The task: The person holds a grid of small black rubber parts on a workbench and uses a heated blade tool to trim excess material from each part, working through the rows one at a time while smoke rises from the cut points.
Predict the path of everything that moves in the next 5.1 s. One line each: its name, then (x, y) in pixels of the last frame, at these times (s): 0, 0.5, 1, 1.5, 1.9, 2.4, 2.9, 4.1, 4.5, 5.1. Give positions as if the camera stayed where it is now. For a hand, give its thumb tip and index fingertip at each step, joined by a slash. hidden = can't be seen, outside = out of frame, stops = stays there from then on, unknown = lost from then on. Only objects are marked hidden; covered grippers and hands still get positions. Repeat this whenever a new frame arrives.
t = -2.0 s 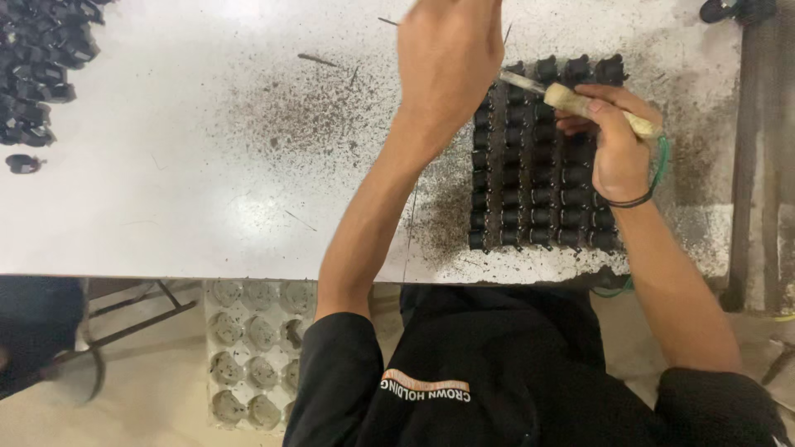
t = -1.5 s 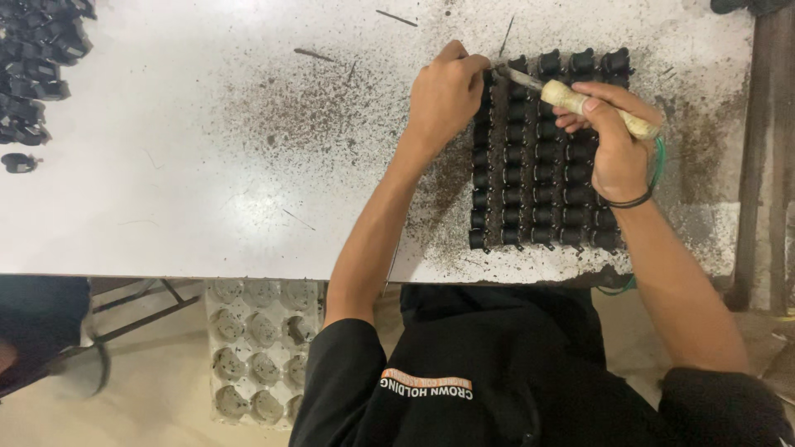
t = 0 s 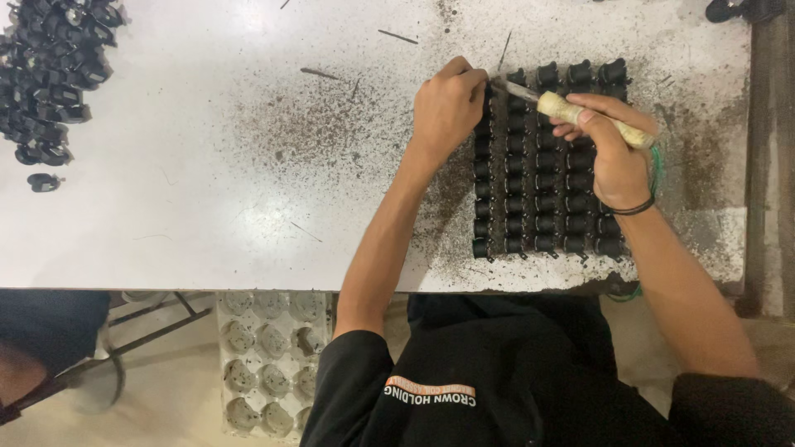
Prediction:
soldering iron with cream handle: (566, 110) (572, 108) (615, 106) (606, 107) (606, 108) (614, 105) (643, 101) (613, 130) (605, 132) (608, 154)
left hand: (482, 77)/(488, 75) (486, 79)/(488, 77) (516, 18)/outside (518, 73)/(524, 70) (516, 75)/(522, 76) (517, 74)/(524, 71) (517, 68)/(514, 67) (515, 105)/(519, 101) (513, 100)/(517, 97) (506, 127)/(516, 117)
right hand: (588, 112)/(572, 98) (590, 109)/(575, 95) (637, 113)/(621, 98) (629, 113)/(613, 100) (632, 112)/(613, 99) (638, 110)/(621, 95) (672, 111)/(654, 93) (638, 134)/(619, 122) (634, 137)/(617, 121) (634, 162)/(617, 145)

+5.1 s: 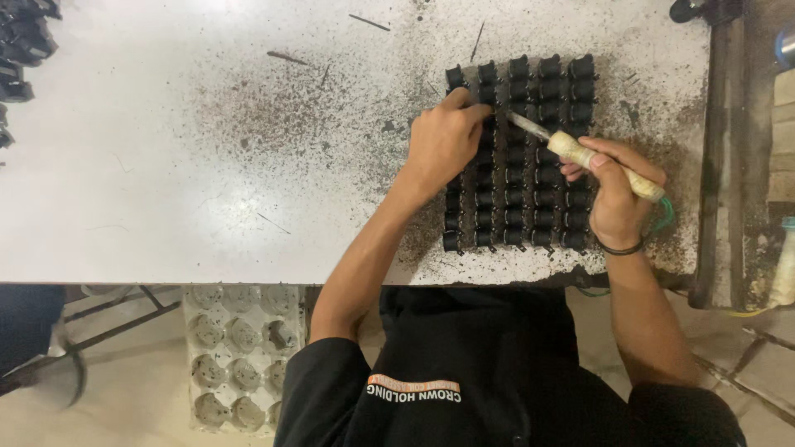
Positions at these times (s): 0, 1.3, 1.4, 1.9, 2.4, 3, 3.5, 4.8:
soldering iron with cream handle: (574, 150) (563, 155) (563, 153) (564, 176) (562, 174) (561, 179) (557, 182) (566, 186)
left hand: (477, 120)/(487, 110) (485, 115)/(485, 113) (488, 110)/(486, 108) (479, 138)/(487, 133) (480, 145)/(491, 135) (480, 135)/(483, 137) (480, 136)/(484, 136) (468, 146)/(477, 131)
right hand: (598, 158)/(583, 142) (586, 160)/(572, 145) (590, 158)/(575, 145) (592, 188)/(576, 171) (593, 182)/(577, 168) (589, 186)/(575, 170) (588, 192)/(574, 176) (589, 201)/(580, 186)

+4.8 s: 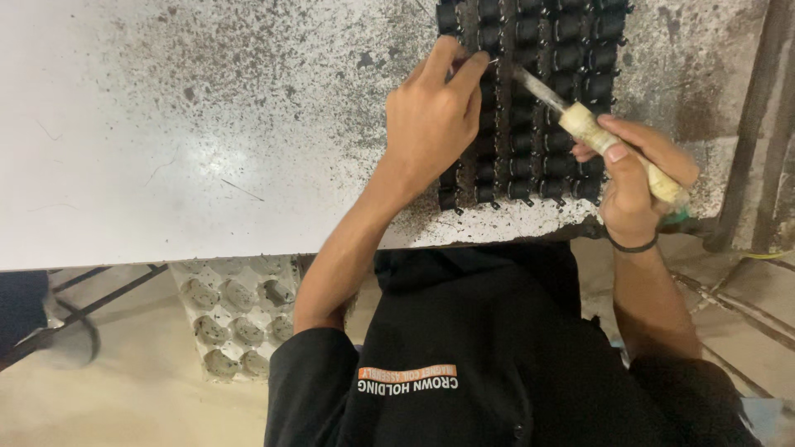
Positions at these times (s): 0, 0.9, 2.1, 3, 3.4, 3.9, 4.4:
soldering iron with cream handle: (589, 130) (584, 150) (580, 148) (578, 175) stops
left hand: (467, 85)/(479, 63) (474, 107)/(489, 89) (479, 102)/(485, 94) (474, 128)/(486, 117) (477, 131)/(488, 118) (481, 131)/(492, 120) (474, 133)/(487, 121)
right hand: (616, 148)/(606, 129) (614, 168)/(601, 148) (617, 163)/(600, 144) (614, 196)/(597, 176) (613, 189)/(595, 170) (614, 192)/(593, 174) (612, 196)/(595, 177)

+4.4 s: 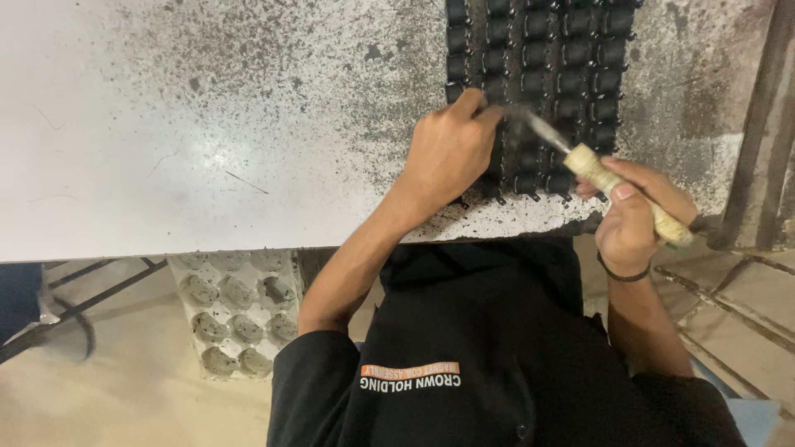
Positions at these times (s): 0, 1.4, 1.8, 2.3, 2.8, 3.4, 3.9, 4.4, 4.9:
soldering iron with cream handle: (591, 168) (586, 195) (585, 198) (582, 200) (614, 206) (586, 221) (586, 220) (588, 221) (579, 227)
left hand: (482, 126)/(495, 114) (489, 158)/(501, 135) (485, 149)/(494, 136) (486, 153)/(495, 135) (481, 161)/(484, 146) (487, 181)/(498, 164) (487, 180)/(496, 163) (486, 181)/(495, 162) (484, 174)/(494, 162)
right hand: (620, 190)/(603, 171) (622, 212)/(602, 193) (612, 216)/(598, 194) (613, 224)/(609, 198) (646, 229)/(632, 202) (623, 240)/(600, 219) (624, 237)/(602, 215) (614, 241)/(600, 217) (610, 239)/(595, 217)

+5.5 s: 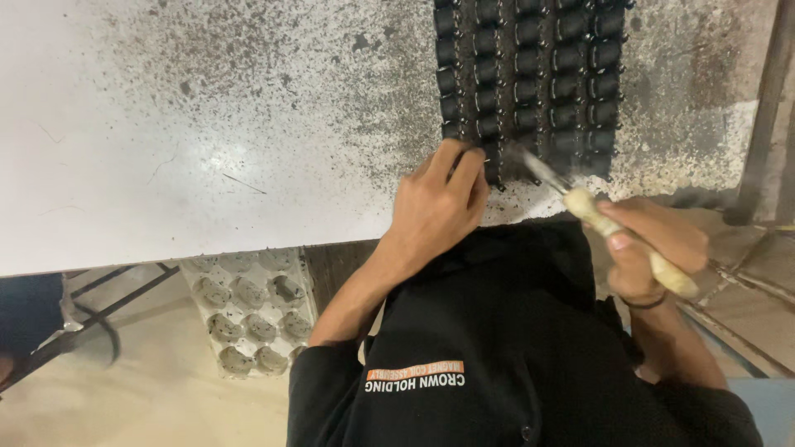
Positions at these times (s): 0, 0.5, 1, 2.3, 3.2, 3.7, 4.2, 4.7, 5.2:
soldering iron with cream handle: (590, 211) (583, 231) (589, 224) (660, 225) (623, 227) (620, 231) (613, 235) (671, 216) (622, 206)
left hand: (476, 171)/(478, 156) (484, 189)/(492, 172) (486, 196)/(497, 172) (468, 200)/(488, 177) (521, 189)/(532, 167) (513, 188)/(532, 162) (511, 189)/(527, 164) (501, 190)/(525, 163) (517, 160)/(532, 136)
right hand: (628, 229)/(619, 211) (619, 249)/(603, 225) (629, 238)/(604, 222) (702, 250)/(689, 221) (670, 245)/(643, 228) (655, 247)/(644, 226) (652, 255)/(641, 234) (714, 233)/(697, 214) (653, 217)/(636, 200)

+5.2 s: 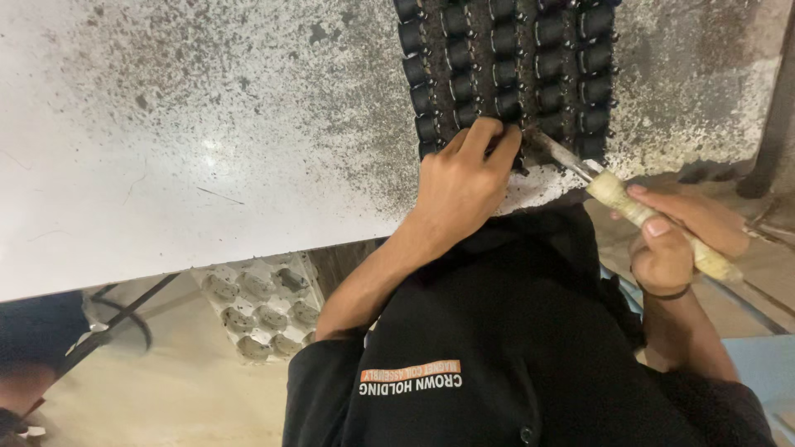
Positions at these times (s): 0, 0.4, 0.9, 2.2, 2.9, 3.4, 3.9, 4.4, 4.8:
soldering iron with cream handle: (617, 196) (628, 180) (615, 196) (617, 161) (627, 153) (629, 160) (616, 166) (632, 142) (620, 129)
left hand: (498, 155)/(512, 129) (500, 158)/(513, 132) (496, 155)/(511, 132) (491, 127)/(505, 101) (500, 127)/(511, 98) (497, 119)/(508, 103) (500, 120)/(512, 97) (485, 89)/(517, 40) (495, 88)/(507, 75)
right hand: (651, 209)/(633, 189) (680, 196)/(654, 177) (665, 211)/(644, 188) (658, 179)/(638, 151) (679, 164)/(649, 147) (666, 185)/(646, 156) (656, 180)/(637, 159) (683, 163)/(661, 133) (669, 148)/(645, 125)

